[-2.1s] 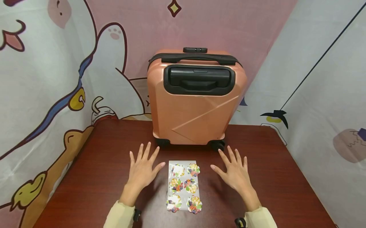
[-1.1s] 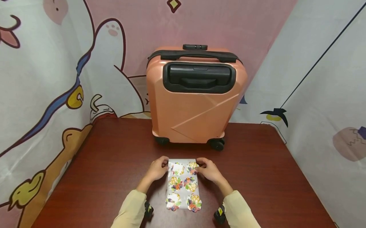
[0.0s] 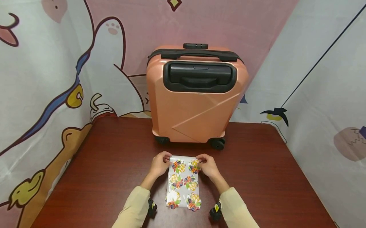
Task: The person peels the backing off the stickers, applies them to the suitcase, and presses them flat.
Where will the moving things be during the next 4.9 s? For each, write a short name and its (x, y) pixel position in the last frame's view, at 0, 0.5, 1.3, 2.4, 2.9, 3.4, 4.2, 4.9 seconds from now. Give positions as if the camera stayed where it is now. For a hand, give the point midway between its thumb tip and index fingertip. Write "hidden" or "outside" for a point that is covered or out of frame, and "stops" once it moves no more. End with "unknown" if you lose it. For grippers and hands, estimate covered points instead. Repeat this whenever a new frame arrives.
colorful fruit sticker: (179, 167) (181, 164) (182, 163) (184, 163) (184, 162) (183, 158) (179, 135) (173, 113)
left hand: (175, 160) (178, 158) (180, 159) (178, 157) (176, 158) (181, 157) (176, 133) (170, 111)
right hand: (201, 163) (202, 159) (196, 156) (192, 161) (193, 161) (192, 157) (189, 135) (184, 113)

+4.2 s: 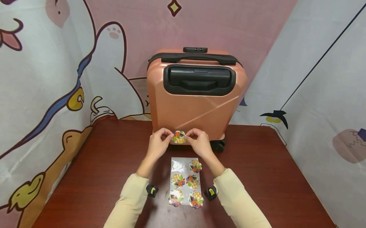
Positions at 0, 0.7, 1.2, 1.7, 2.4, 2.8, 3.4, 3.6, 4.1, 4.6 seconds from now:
colorful fruit sticker: (179, 137) (173, 115) (171, 107) (170, 103) stops
left hand: (176, 135) (170, 113) (168, 106) (166, 101) stops
right hand: (189, 137) (183, 115) (182, 107) (180, 103) (181, 102) (181, 104) (175, 102) (174, 99) (174, 104) (174, 110)

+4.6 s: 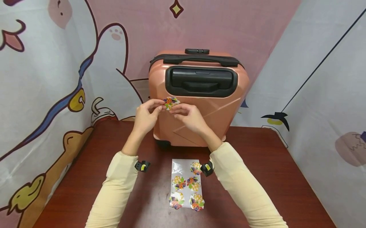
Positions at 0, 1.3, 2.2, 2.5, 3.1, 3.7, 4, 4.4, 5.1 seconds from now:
left hand: (167, 105) (168, 105) (168, 105) (168, 105) (169, 107) (170, 115) (171, 124) (172, 135) (174, 157)
right hand: (176, 111) (180, 111) (184, 104) (185, 103) (188, 107) (193, 119) (195, 128) (197, 139) (203, 156)

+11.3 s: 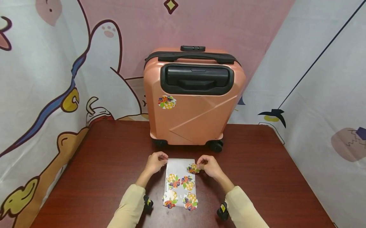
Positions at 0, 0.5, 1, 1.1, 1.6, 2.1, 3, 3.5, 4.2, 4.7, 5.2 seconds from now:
colorful fruit sticker: (193, 168) (191, 163) (186, 159) (186, 158) (185, 148) (184, 128) (186, 109) (187, 105) stops
left hand: (171, 160) (177, 157) (183, 159) (183, 159) (182, 147) (181, 126) (183, 107) (183, 103) (183, 102) (183, 102) (181, 104)
right hand: (201, 166) (200, 161) (195, 157) (195, 156) (194, 147) (195, 126) (197, 107) (198, 103) (198, 102) (198, 102) (200, 106)

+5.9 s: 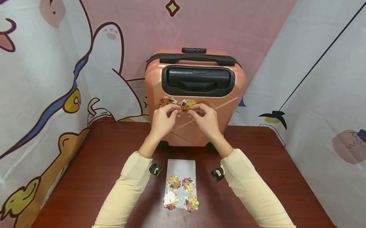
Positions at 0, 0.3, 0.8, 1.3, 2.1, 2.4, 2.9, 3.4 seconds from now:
right hand: (194, 110) (192, 100) (192, 111) (191, 103) (196, 107) (197, 108) (199, 109) (204, 102)

